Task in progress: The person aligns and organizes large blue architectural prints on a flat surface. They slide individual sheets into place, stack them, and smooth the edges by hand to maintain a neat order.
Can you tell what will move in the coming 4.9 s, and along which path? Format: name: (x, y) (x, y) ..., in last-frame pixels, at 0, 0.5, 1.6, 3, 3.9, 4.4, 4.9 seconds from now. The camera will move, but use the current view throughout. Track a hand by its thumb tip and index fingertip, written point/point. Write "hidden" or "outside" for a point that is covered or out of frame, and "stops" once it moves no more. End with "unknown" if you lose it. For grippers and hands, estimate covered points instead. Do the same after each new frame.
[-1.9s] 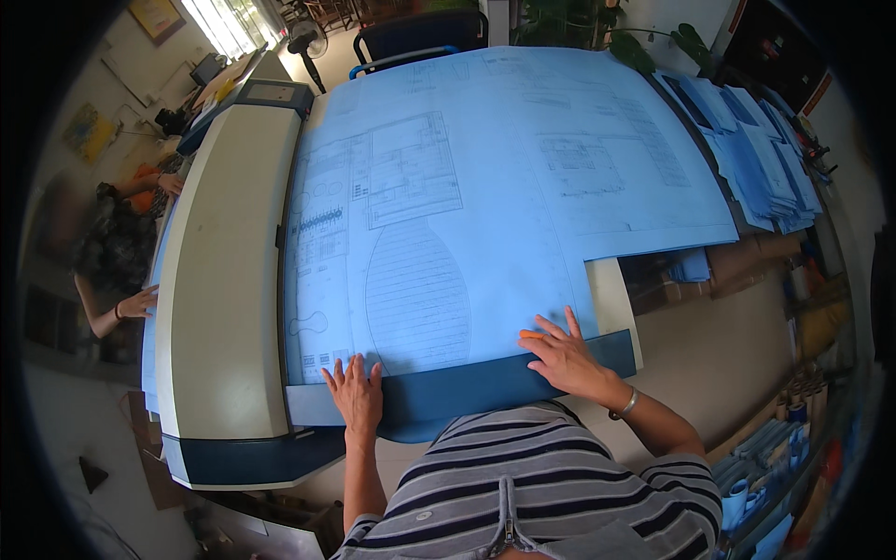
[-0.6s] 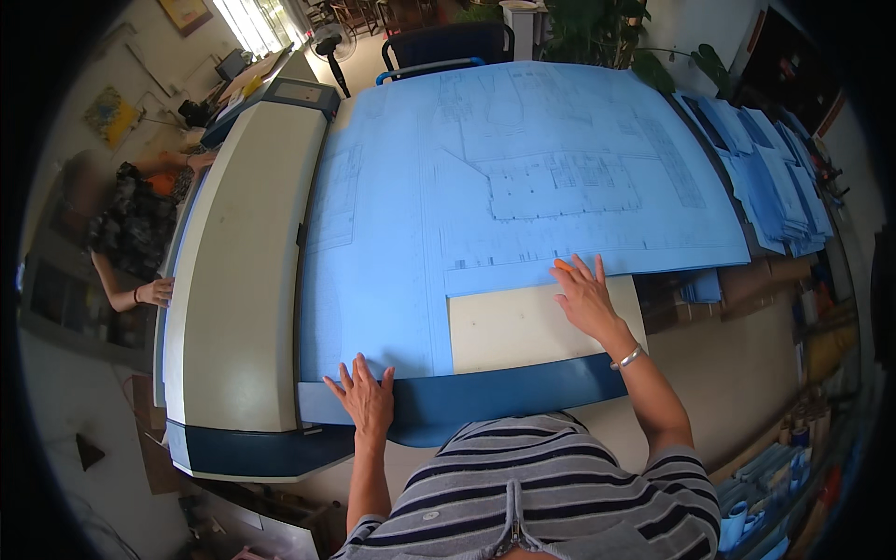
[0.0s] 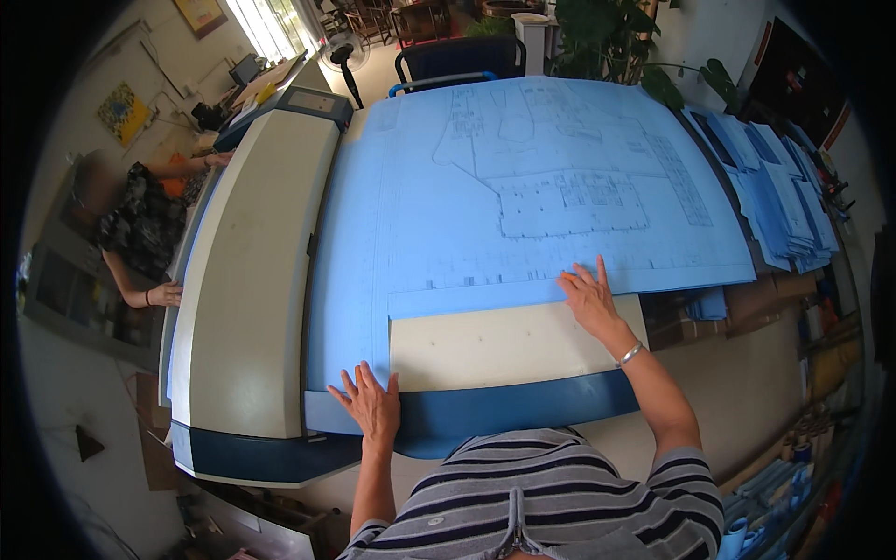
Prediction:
blue print sheet with floor plan: (549, 176) (553, 180) (518, 215) (516, 232) (514, 234) (521, 228) (540, 226)
left hand: (392, 376)/(360, 364) (434, 357)/(413, 332) (415, 373)/(402, 358) (413, 380)/(391, 368) (402, 377)/(371, 365) (393, 370)/(359, 363) (503, 367)/(470, 346)
right hand: (572, 293)/(562, 282) (573, 287)/(567, 286) (558, 373)/(558, 352) (556, 388)/(562, 362) (548, 394)/(555, 366) (543, 397)/(546, 365) (572, 394)/(570, 364)

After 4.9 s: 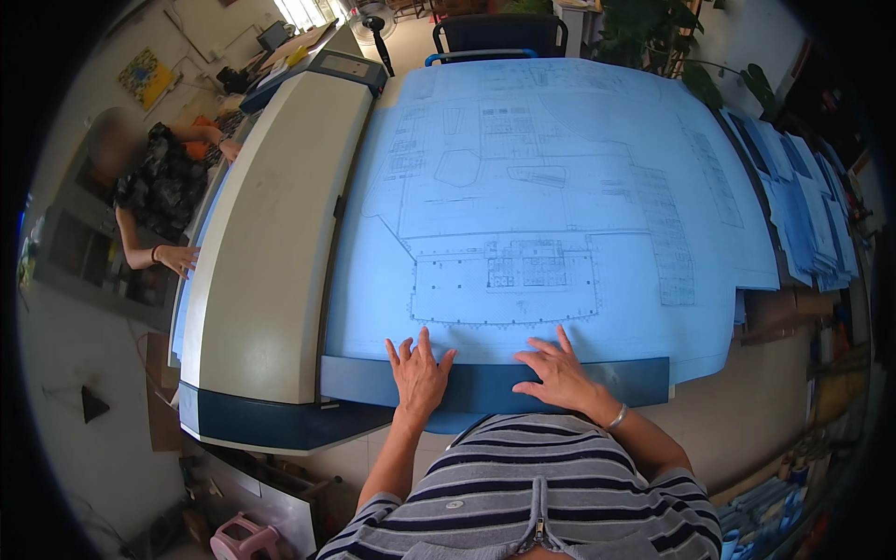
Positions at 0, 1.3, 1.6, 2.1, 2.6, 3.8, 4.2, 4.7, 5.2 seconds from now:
blue print sheet with floor plan: (483, 214) (611, 213) (618, 211) (617, 218) (605, 220) (579, 223) (568, 230) hidden hidden
left hand: (451, 352)/(420, 328) (588, 353)/(563, 325) (588, 347)/(556, 327) (618, 340)/(592, 319) (607, 337)/(577, 320) (609, 331)/(581, 316) (643, 307)/(647, 277) (648, 304)/(636, 292) (635, 291)/(608, 277)
right hand: (516, 390)/(520, 358) (674, 364)/(679, 332) (690, 355)/(696, 326) (707, 343)/(711, 318) (712, 327)/(717, 305) (715, 276)/(713, 269) (720, 270)/(715, 268) (725, 315)/(724, 299) (734, 303)/(734, 290)

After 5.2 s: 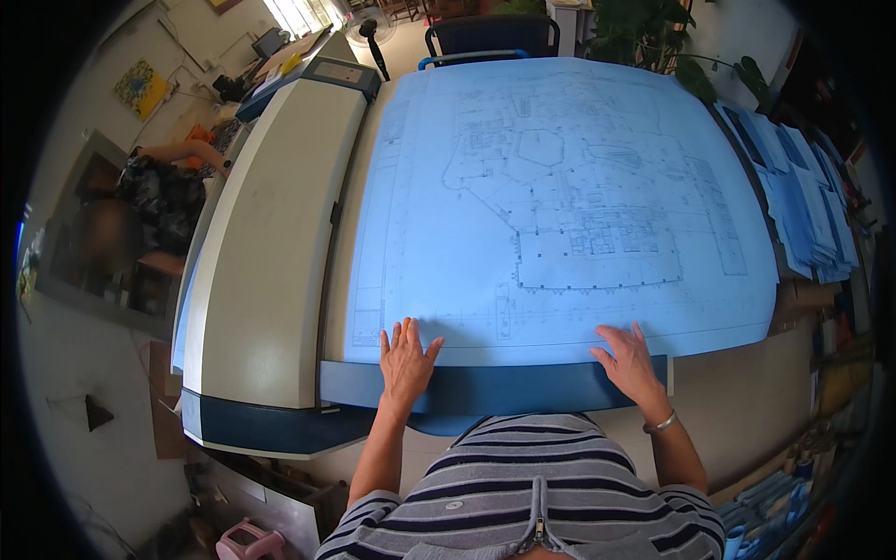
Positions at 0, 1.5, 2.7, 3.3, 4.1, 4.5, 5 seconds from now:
blue print sheet with octagon floor plan: (560, 199) (567, 168) (606, 176) (637, 172) (737, 186) (751, 192) (805, 205)
left hand: (438, 342)/(412, 326) (442, 332)/(410, 310) (455, 328)/(420, 310) (504, 338)/(477, 313) (600, 332)/(575, 309) (604, 329)/(573, 313) (686, 333)/(676, 306)
right hand: (594, 355)/(599, 337) (592, 347)/(600, 328) (592, 358)/(598, 332) (620, 356)/(625, 332) (699, 348)/(700, 328) (723, 345)/(722, 325) (746, 340)/(744, 322)

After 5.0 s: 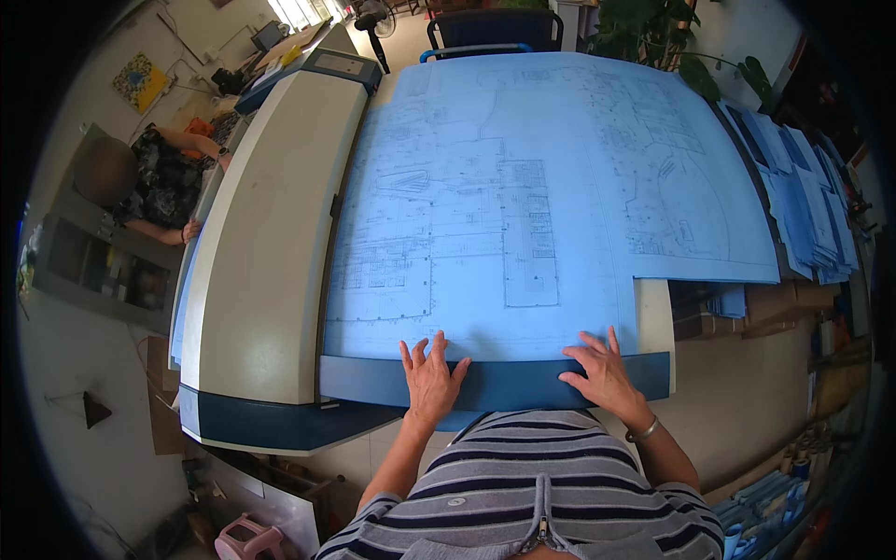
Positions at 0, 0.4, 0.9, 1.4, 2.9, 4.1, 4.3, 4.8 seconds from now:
blue print sheet with octagon floor plan: (420, 214) (460, 213) (456, 215) (439, 220) hidden hidden hidden hidden
blue print sheet with dense plan and oval: (665, 168) (665, 168) (665, 168) (665, 168) (604, 161) (623, 183) stops
left hand: (465, 361)/(440, 333) (472, 350)/(436, 332) (506, 352)/(479, 327) (511, 351)/(482, 325) (483, 345)/(454, 326) (486, 328)/(480, 313) (483, 327)/(466, 320) (489, 328)/(465, 323)
right hand: (565, 378)/(567, 355) (606, 371)/(608, 349) (610, 369)/(612, 347) (608, 368)/(610, 344) (636, 272)/(631, 269) (648, 332)/(651, 319) (649, 335)/(653, 322) (652, 333)/(657, 323)

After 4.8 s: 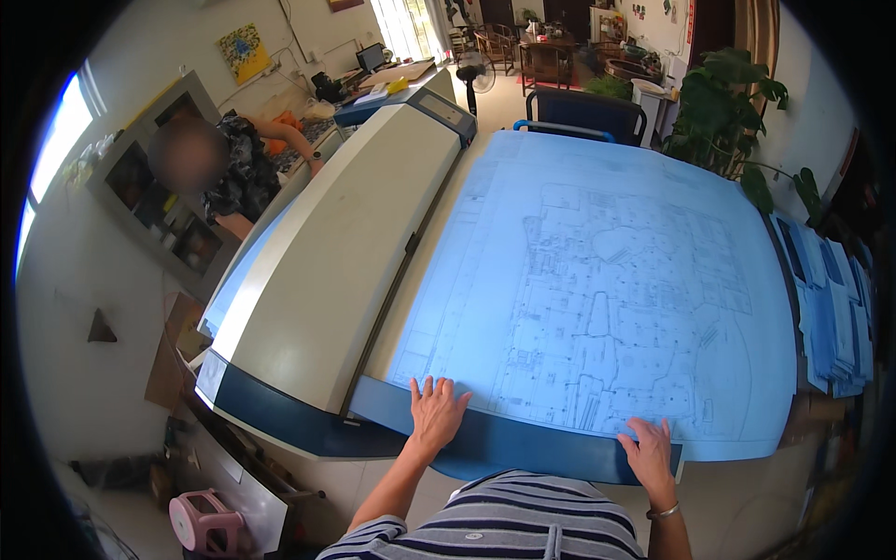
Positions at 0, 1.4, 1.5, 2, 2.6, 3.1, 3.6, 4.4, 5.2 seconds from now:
blue print sheet with dense plan and oval: (605, 287) (586, 291) (587, 292) (589, 290) (590, 290) (584, 285) (568, 281) (548, 274) (511, 273)
left hand: (466, 394)/(447, 382) (474, 396)/(453, 394) (472, 397)/(452, 392) (470, 397)/(451, 389) (471, 398)/(451, 391) (470, 399)/(451, 383) (450, 391)/(432, 378) (513, 413)/(499, 386) (488, 405)/(468, 382)
right hand: (620, 438)/(629, 431) (611, 440)/(623, 431) (611, 440)/(622, 431) (611, 440)/(621, 432) (613, 441)/(622, 433) (615, 441)/(625, 433) (598, 441)/(610, 430) (583, 444)/(589, 428) (595, 444)/(603, 427)

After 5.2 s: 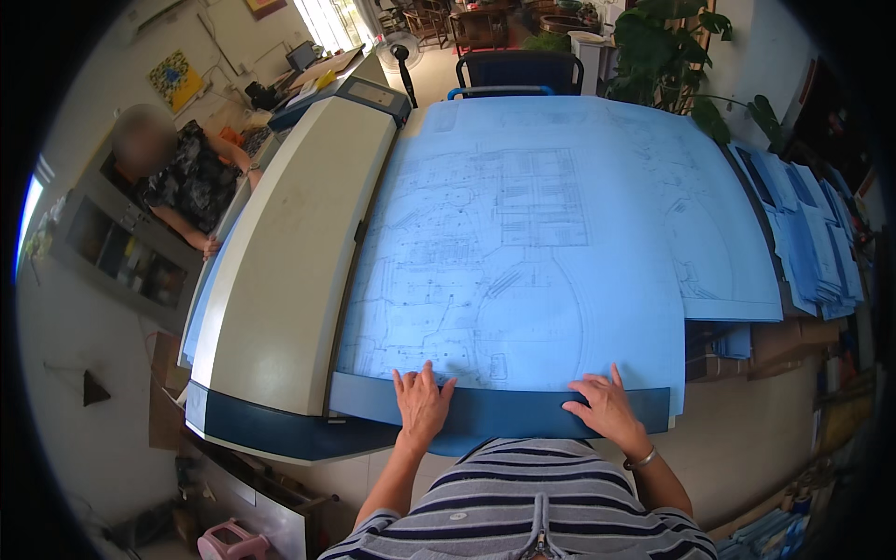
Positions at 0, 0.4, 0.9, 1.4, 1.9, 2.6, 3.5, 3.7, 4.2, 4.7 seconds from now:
blue print sheet with dense plan and oval: (441, 249) (427, 248) (411, 244) (392, 251) (373, 263) (353, 267) (339, 265) hidden hidden hidden
blue print sheet with dense plan: (707, 224) (707, 224) (707, 224) (707, 224) (707, 224) (707, 224) (707, 224) (542, 188) (537, 194) (546, 207)
left hand: (453, 383)/(428, 363) (444, 380)/(417, 364) (439, 378)/(413, 365) (447, 376)/(420, 361) (445, 376)/(417, 362) (439, 376)/(413, 365) (441, 377)/(416, 367) (440, 376)/(417, 369) (453, 361)/(439, 331) (448, 348)/(453, 331)
right hand: (567, 407)/(572, 388) (560, 406)/(567, 388) (562, 401)/(570, 384) (564, 399)/(571, 382) (577, 384)/(572, 369) (577, 369)/(578, 349) (592, 318)/(590, 313) (597, 310)/(591, 307) (587, 331)/(582, 329) (596, 351)/(588, 349)

